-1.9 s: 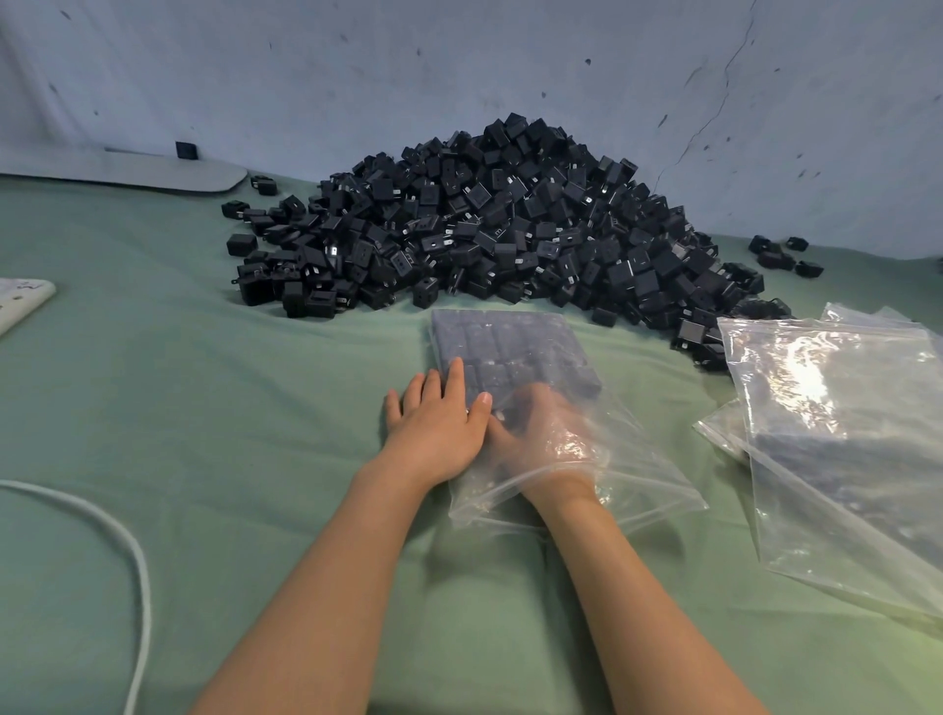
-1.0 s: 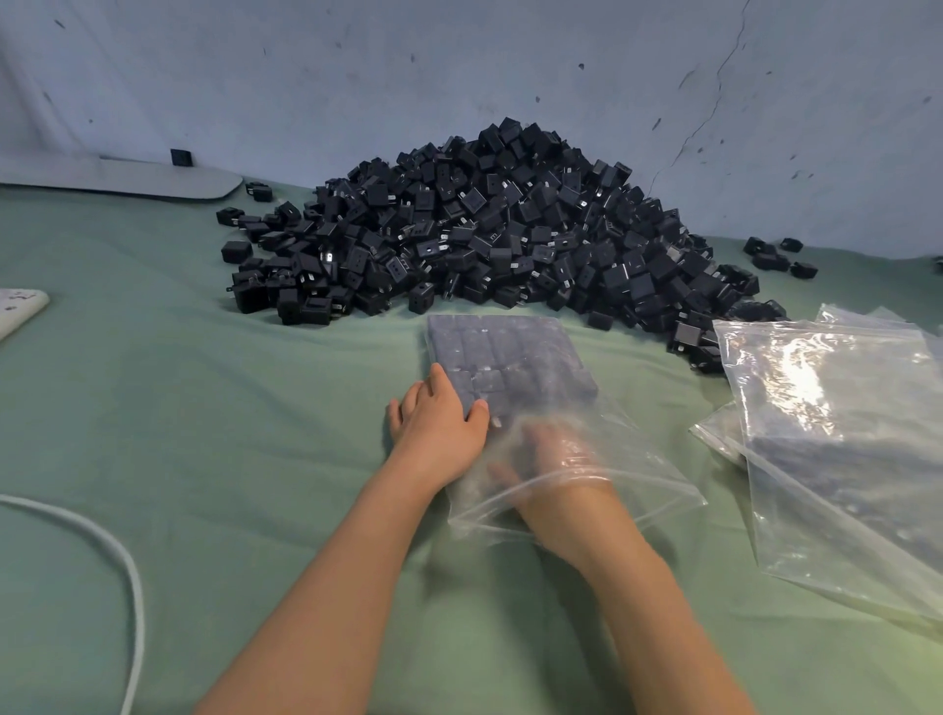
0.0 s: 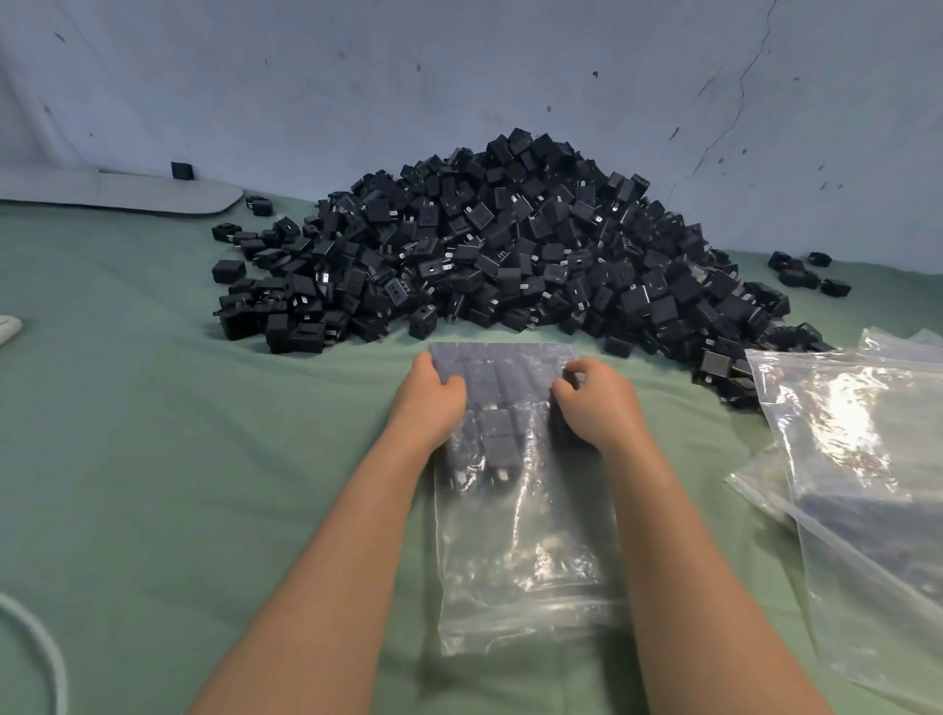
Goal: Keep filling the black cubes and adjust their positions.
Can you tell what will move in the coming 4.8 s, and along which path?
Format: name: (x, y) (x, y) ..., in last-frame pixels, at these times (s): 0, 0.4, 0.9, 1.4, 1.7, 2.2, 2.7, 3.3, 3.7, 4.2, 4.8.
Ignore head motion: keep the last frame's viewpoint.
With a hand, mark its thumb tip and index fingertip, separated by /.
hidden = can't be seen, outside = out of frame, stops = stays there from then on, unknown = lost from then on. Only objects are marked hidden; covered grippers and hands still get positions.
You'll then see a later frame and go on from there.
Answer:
left hand: (450, 379)/(454, 365) (443, 365)/(442, 364) (443, 362)/(438, 343) (432, 381)/(447, 376) (433, 386)/(455, 382) (428, 380)/(435, 359) (429, 373)/(435, 346) (444, 383)/(430, 355) (441, 400)/(454, 381) (444, 384)/(448, 358) (448, 384)/(436, 354)
right hand: (561, 378)/(566, 366) (561, 375)/(564, 360) (560, 368)/(549, 352) (575, 381)/(575, 368) (571, 390)/(573, 373) (566, 389)/(572, 371) (566, 388)/(570, 374) stops

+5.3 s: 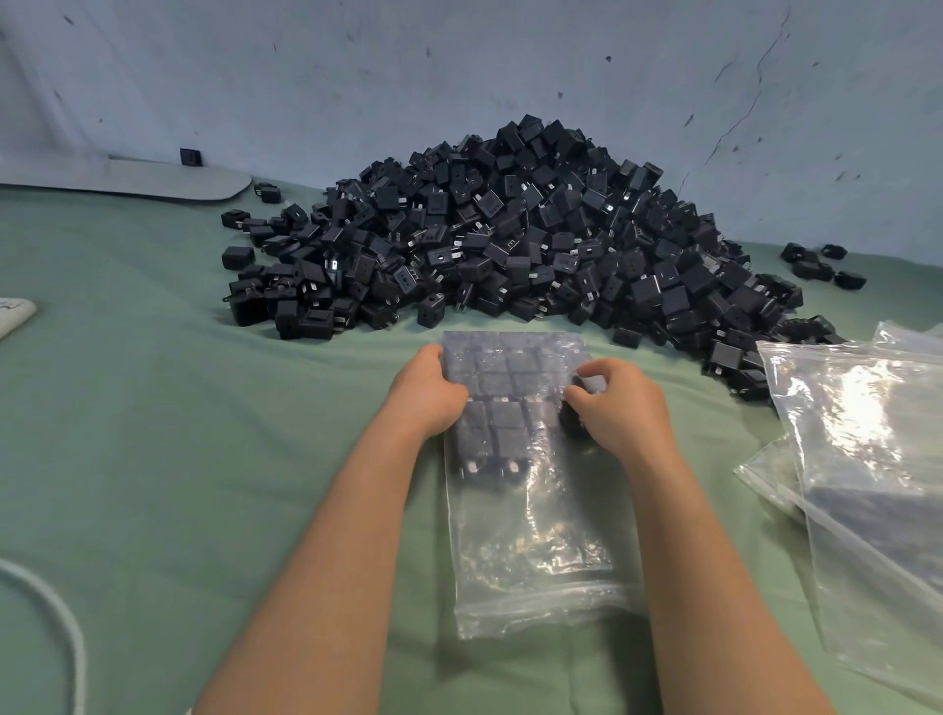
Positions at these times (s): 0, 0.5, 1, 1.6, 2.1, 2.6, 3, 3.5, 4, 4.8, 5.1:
left hand: (453, 389)/(459, 364) (461, 388)/(453, 367) (466, 409)/(467, 390) (474, 427)/(476, 401) (481, 430)/(479, 406) (504, 432)/(480, 399) (506, 439)/(481, 400) (516, 451)/(480, 407) (511, 459)/(461, 364) (483, 457)/(458, 376) (488, 456)/(462, 385)
right hand: (573, 382)/(577, 367) (588, 400)/(598, 381) (586, 414)/(592, 398) (533, 430)/(564, 378) (529, 435)/(561, 384) (531, 434)/(558, 388) (532, 438)/(557, 389) (531, 438)/(555, 389) (527, 445)/(548, 391) (514, 450)/(498, 412) (511, 451)/(510, 416)

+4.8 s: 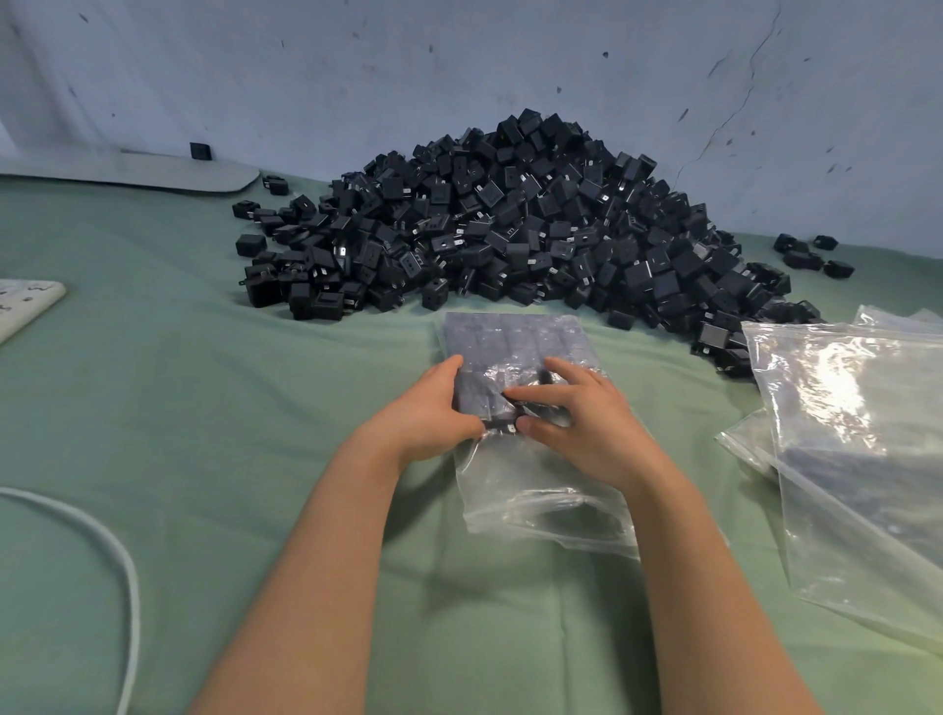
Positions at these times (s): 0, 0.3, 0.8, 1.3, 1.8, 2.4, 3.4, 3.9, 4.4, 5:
left hand: (484, 423)/(461, 352) (488, 423)/(464, 360) (488, 422)/(473, 365) (468, 399)/(475, 383) (477, 401)/(477, 374) (484, 403)/(469, 357) (486, 403)/(465, 354) (473, 390)/(474, 370) (477, 398)/(478, 370) (472, 391)/(474, 359)
right hand: (513, 417)/(498, 384) (510, 417)/(509, 387) (508, 415)/(507, 385) (603, 388)/(593, 373) (593, 392)/(590, 372) (580, 387)/(599, 366) (547, 384)/(581, 355) (556, 387)/(591, 356) (554, 386)/(586, 361) (516, 399)/(550, 345)

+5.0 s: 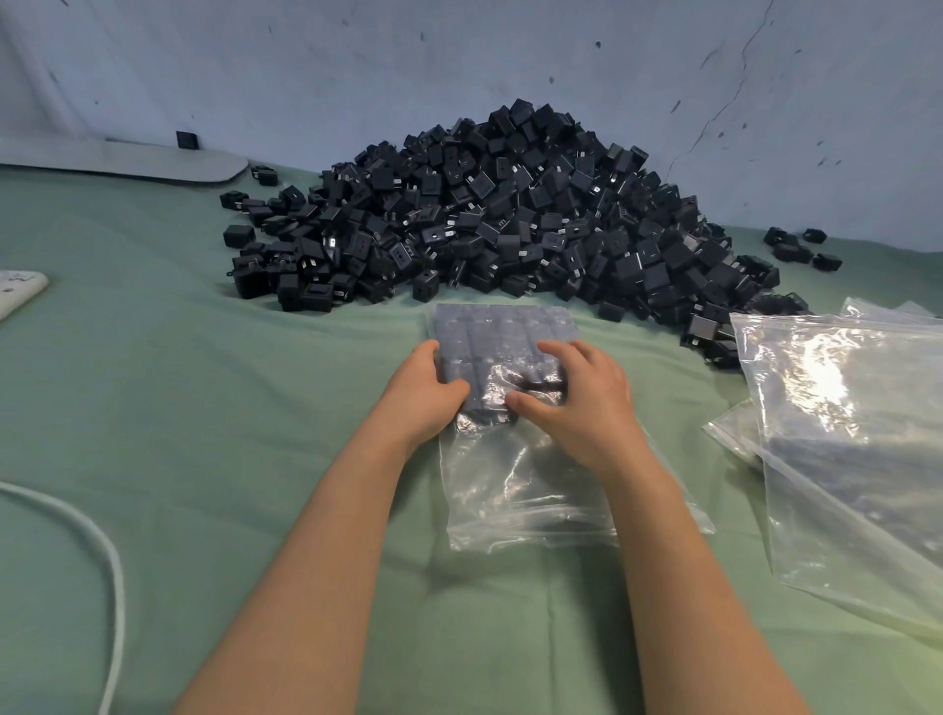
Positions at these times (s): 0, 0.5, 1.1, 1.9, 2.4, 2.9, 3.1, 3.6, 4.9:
clear zip bag with black cubes: (523, 419) (522, 419) (522, 418) (523, 420) (515, 440) (515, 440) (515, 440) (515, 440) (542, 383)
black charger cube: hidden hidden hidden hidden hidden (545, 268) (570, 264) (531, 368) (594, 464)
left hand: (462, 382)/(464, 350) (454, 385)/(457, 359) (466, 383)/(447, 337) (501, 387)/(501, 353) (497, 201)/(490, 190) (479, 254)/(470, 251) (473, 244)/(466, 232) (528, 346)/(526, 348) (573, 410)/(576, 418)
right hand: (506, 390)/(540, 336) (524, 389)/(546, 341) (517, 386)/(541, 345) (534, 384)/(540, 368) (509, 222)/(511, 209) (535, 273)/(534, 254) (561, 266)/(565, 249) (530, 346)/(516, 310) (586, 473)/(556, 443)

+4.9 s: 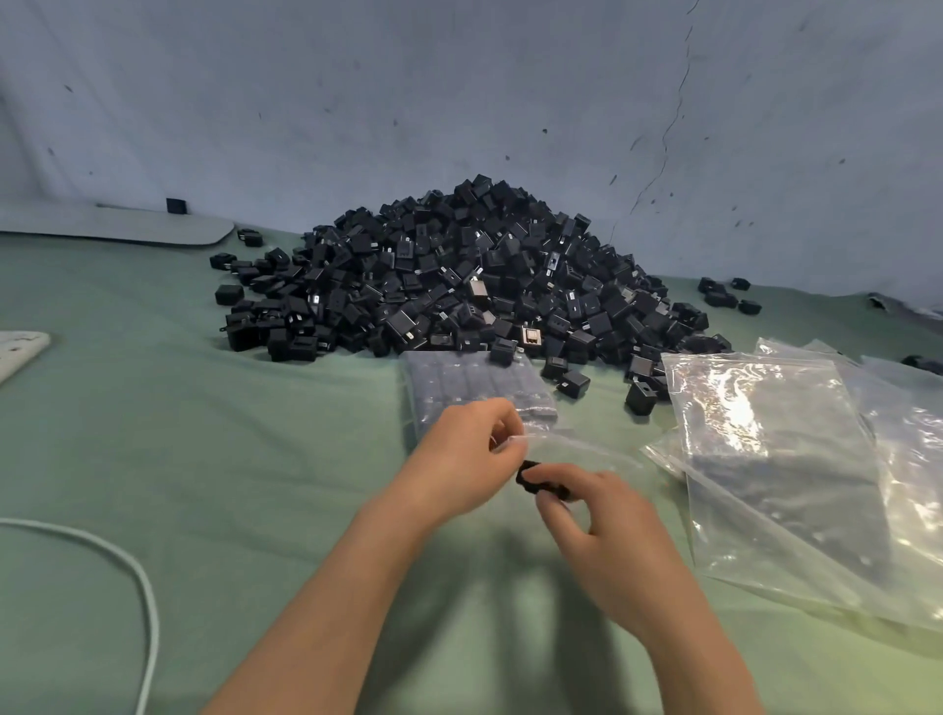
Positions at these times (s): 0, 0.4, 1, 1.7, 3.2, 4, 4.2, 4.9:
clear zip bag with black cubes: (508, 420) (509, 436) (506, 447) (503, 447) (501, 446) (499, 443) (502, 446) (494, 457)
black charger cube: (539, 479) (513, 465) (502, 433) (505, 434) (504, 433) (499, 430) (497, 428) hidden
left hand: (523, 437)/(524, 443) (493, 409)/(496, 410) (473, 420)/(459, 386) (480, 425)/(459, 389) (480, 433)/(454, 387) (479, 435)/(441, 375) (478, 423)/(452, 378) (492, 426)/(495, 401)
right hand: (533, 487)/(509, 464) (528, 504)/(513, 515) (484, 446)/(482, 440) (481, 441)/(487, 435) (477, 445)/(482, 434) (475, 442)/(481, 448) (499, 482)/(498, 480) (474, 362)/(490, 348)

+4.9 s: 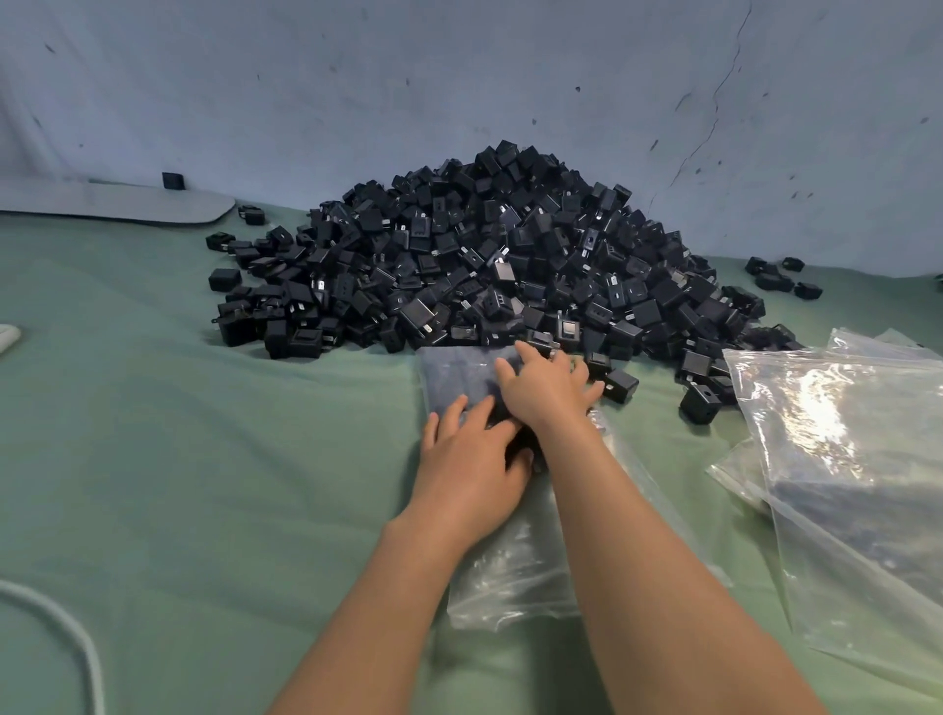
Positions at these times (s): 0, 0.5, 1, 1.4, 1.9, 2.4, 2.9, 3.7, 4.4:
clear zip bag with black cubes: (530, 479) (538, 486) (538, 486) (530, 450) (533, 446) (537, 461) stops
black charger cube: (541, 348) (530, 399) (601, 463) (629, 516) (602, 486) (586, 468) (578, 454) (576, 450) (570, 448)
left hand: (527, 441)/(529, 408) (526, 386)/(537, 374) (583, 429)/(559, 449) (583, 492)/(583, 500) (618, 487)/(613, 479) (516, 420)/(491, 384) (513, 430)/(471, 383) (517, 432)/(456, 377) (485, 428)/(451, 380)
right hand: (502, 359)/(520, 342) (533, 403)/(514, 368) (581, 505)/(564, 448) (630, 535)/(608, 521) (552, 500)/(542, 493) (586, 492)/(570, 449) (562, 459)/(560, 448) (553, 455)/(554, 455) (543, 454)/(552, 461)

